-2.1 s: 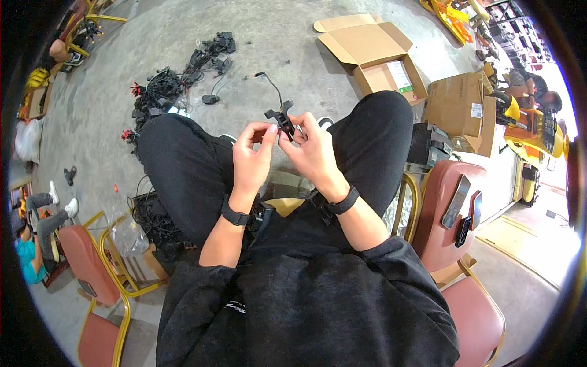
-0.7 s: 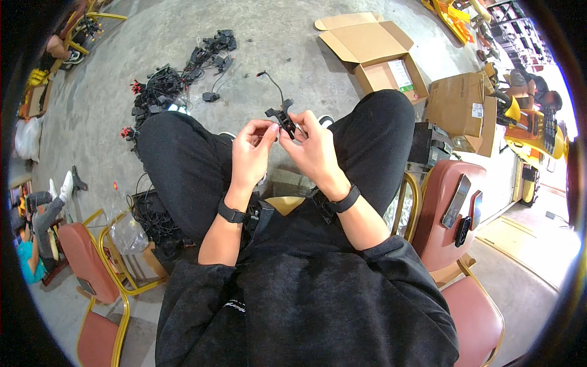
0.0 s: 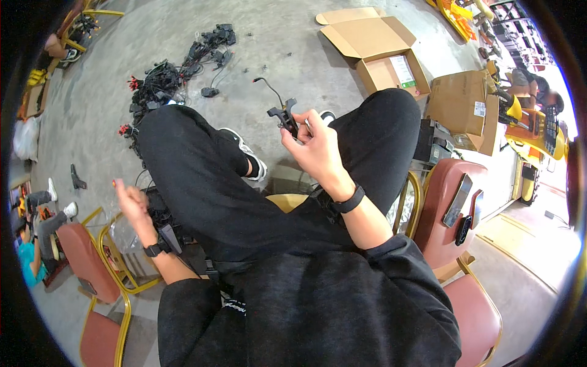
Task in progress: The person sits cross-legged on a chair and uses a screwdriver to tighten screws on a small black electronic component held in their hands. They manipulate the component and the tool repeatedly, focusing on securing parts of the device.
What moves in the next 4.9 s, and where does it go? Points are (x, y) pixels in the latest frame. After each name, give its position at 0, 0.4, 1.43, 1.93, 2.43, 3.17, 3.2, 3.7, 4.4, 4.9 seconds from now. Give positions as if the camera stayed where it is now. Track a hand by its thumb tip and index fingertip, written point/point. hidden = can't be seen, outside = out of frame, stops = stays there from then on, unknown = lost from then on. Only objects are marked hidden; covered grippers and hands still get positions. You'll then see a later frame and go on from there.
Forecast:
black plastic component with short cable: (287, 118) (278, 120) (280, 121) (284, 117) (315, 106) (302, 109) (298, 110) (283, 114) (280, 117) (262, 123)
green and yellow pliers: hidden hidden hidden (126, 175) (258, 160) (268, 150) (271, 149) (265, 149) (267, 149) (254, 152)
silver L-shaped hex key: (308, 128) (298, 126) (301, 123) (312, 122) (348, 121) (322, 125) (320, 127) (307, 123) (301, 121) (307, 124)
left hand: (119, 182)/(134, 195) (214, 193)/(223, 193) (182, 195)/(189, 190) (145, 215)/(135, 175) (262, 225)/(270, 153) (284, 168)/(282, 140) (285, 168)/(282, 139) (270, 161)/(264, 138) (270, 164)/(256, 133) (267, 156)/(259, 145)
right hand: (284, 132)/(295, 121) (276, 133)/(287, 119) (278, 135)/(288, 123) (282, 132)/(292, 121) (309, 118)/(323, 110) (297, 123)/(310, 112) (294, 125)/(307, 113) (279, 129)/(291, 119) (276, 132)/(289, 122) (283, 131)/(283, 119)

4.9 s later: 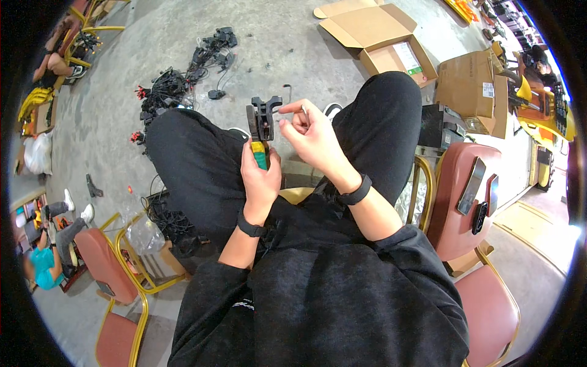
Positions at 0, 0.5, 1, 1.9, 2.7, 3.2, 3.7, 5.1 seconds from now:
black plastic component with short cable: (264, 117) (259, 119) (257, 120) (244, 124) (244, 52) (240, 55) stops
green and yellow pliers: (258, 147) (254, 147) (249, 149) (227, 159) (222, 81) (219, 88) stops
silver L-shaped hex key: (306, 115) (303, 107) (283, 120) (304, 114) (276, 75) (286, 28) (288, 22) (267, 51)
left hand: (272, 149)/(263, 139) (270, 149)/(269, 146) (262, 146)/(259, 143) (249, 162)/(244, 154) (230, 90)/(223, 84) (235, 97)/(231, 94) (236, 100)/(231, 95) (238, 98)/(232, 88)
right hand: (282, 123)/(282, 112) (294, 122)/(292, 113) (290, 128)/(284, 117) (279, 150)/(270, 137) (269, 46)/(261, 62) (267, 60)/(262, 47) (267, 61)/(259, 46) (272, 51)/(264, 65)

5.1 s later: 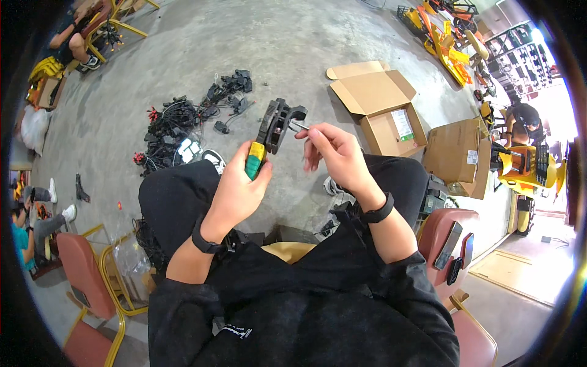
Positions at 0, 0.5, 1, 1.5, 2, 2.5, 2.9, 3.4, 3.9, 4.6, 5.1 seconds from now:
silver L-shaped hex key: (305, 129) (327, 114) (332, 111) (308, 151) (301, 124) (336, 107) (329, 113) (303, 159) (305, 127) (308, 167) (303, 130)
left hand: (270, 165)/(265, 153) (271, 165)/(268, 159) (274, 165)/(269, 157) (273, 167)/(268, 156) (267, 161)/(266, 155) (271, 164)/(265, 156) (270, 162)/(266, 155) (269, 165)/(268, 156) (271, 164)/(269, 158) (261, 157)/(259, 130) (264, 159)/(264, 145)
right hand: (311, 132)/(300, 141) (308, 138)/(308, 127) (309, 140)/(308, 128) (308, 134)/(303, 131) (309, 135)/(308, 126) (310, 139)/(312, 125) (306, 143)/(307, 131) (311, 130)/(298, 143) (307, 138)/(306, 130) (320, 127)/(300, 147) (307, 137)/(297, 138)

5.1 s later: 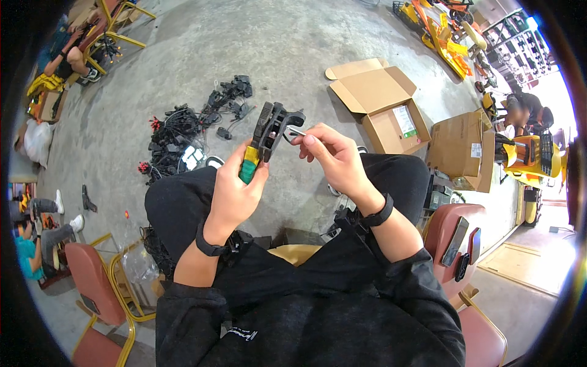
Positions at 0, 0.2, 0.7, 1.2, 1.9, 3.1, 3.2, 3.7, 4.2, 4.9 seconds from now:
silver L-shaped hex key: (299, 133) (298, 135) (324, 116) (333, 115) (303, 169) (331, 114) (333, 114) (331, 116) (328, 115) (307, 163)
right hand: (303, 140)/(294, 142) (301, 145)/(296, 141) (303, 145)/(304, 135) (306, 144)/(307, 131) (313, 129)/(296, 148) (304, 146)/(306, 134) (305, 146)/(306, 133) (306, 146)/(305, 132) (307, 144)/(308, 132) (310, 135)/(291, 149)

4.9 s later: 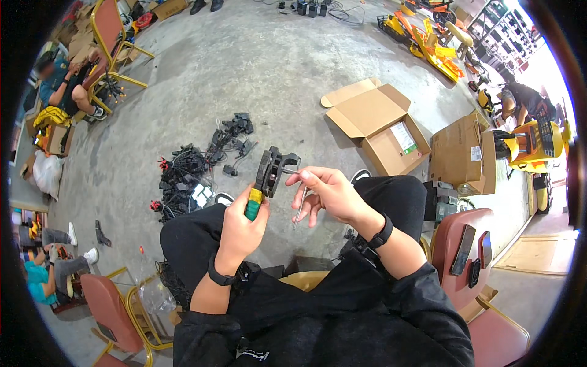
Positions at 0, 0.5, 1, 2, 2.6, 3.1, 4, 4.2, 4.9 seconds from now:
silver L-shaped hex key: (302, 198) (317, 152) (319, 151) (294, 170) (324, 149) (314, 157) (304, 194) (311, 164) (316, 151)
left hand: (266, 203)/(264, 188) (264, 202)/(266, 197) (268, 204)/(269, 195) (268, 201)/(267, 200) (267, 203)/(266, 194) (265, 203)/(259, 183) (265, 201)/(263, 190) (267, 204)/(267, 196) (269, 203)/(265, 197)
right hand: (302, 173)/(287, 187) (299, 182)/(299, 170) (301, 183)/(297, 172) (300, 181)/(300, 172) (304, 184)/(298, 170) (301, 181)/(301, 171) (303, 173)/(296, 172) (299, 183)/(297, 171) (308, 184)/(298, 169)

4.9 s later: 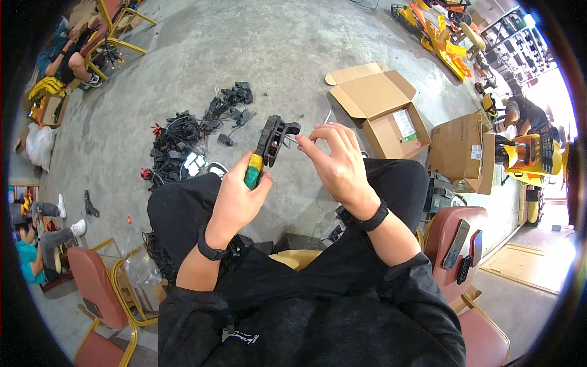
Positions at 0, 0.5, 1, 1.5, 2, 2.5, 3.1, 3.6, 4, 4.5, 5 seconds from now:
silver L-shaped hex key: (325, 122) (326, 116) (302, 140) (305, 169) (295, 142) (331, 120) (303, 168) (304, 170) (324, 135) (331, 125) (328, 129)
left hand: (268, 173)/(264, 167) (273, 178)/(270, 174) (271, 177)/(266, 174) (266, 173)/(263, 153) (269, 173)/(270, 168) (265, 172)/(262, 155) (264, 170)/(260, 148) (265, 173)/(266, 161) (269, 174)/(271, 167) (268, 174)/(268, 166) (266, 173)/(264, 154)
right hand: (312, 155)/(304, 139) (317, 152)/(304, 138) (302, 150)/(301, 140) (309, 139)/(296, 155) (299, 152)/(301, 145) (303, 150)/(304, 141) (308, 139)/(295, 153) (313, 130)/(300, 155) (299, 160)/(305, 154) (301, 154)/(302, 145) (303, 152)/(305, 146)

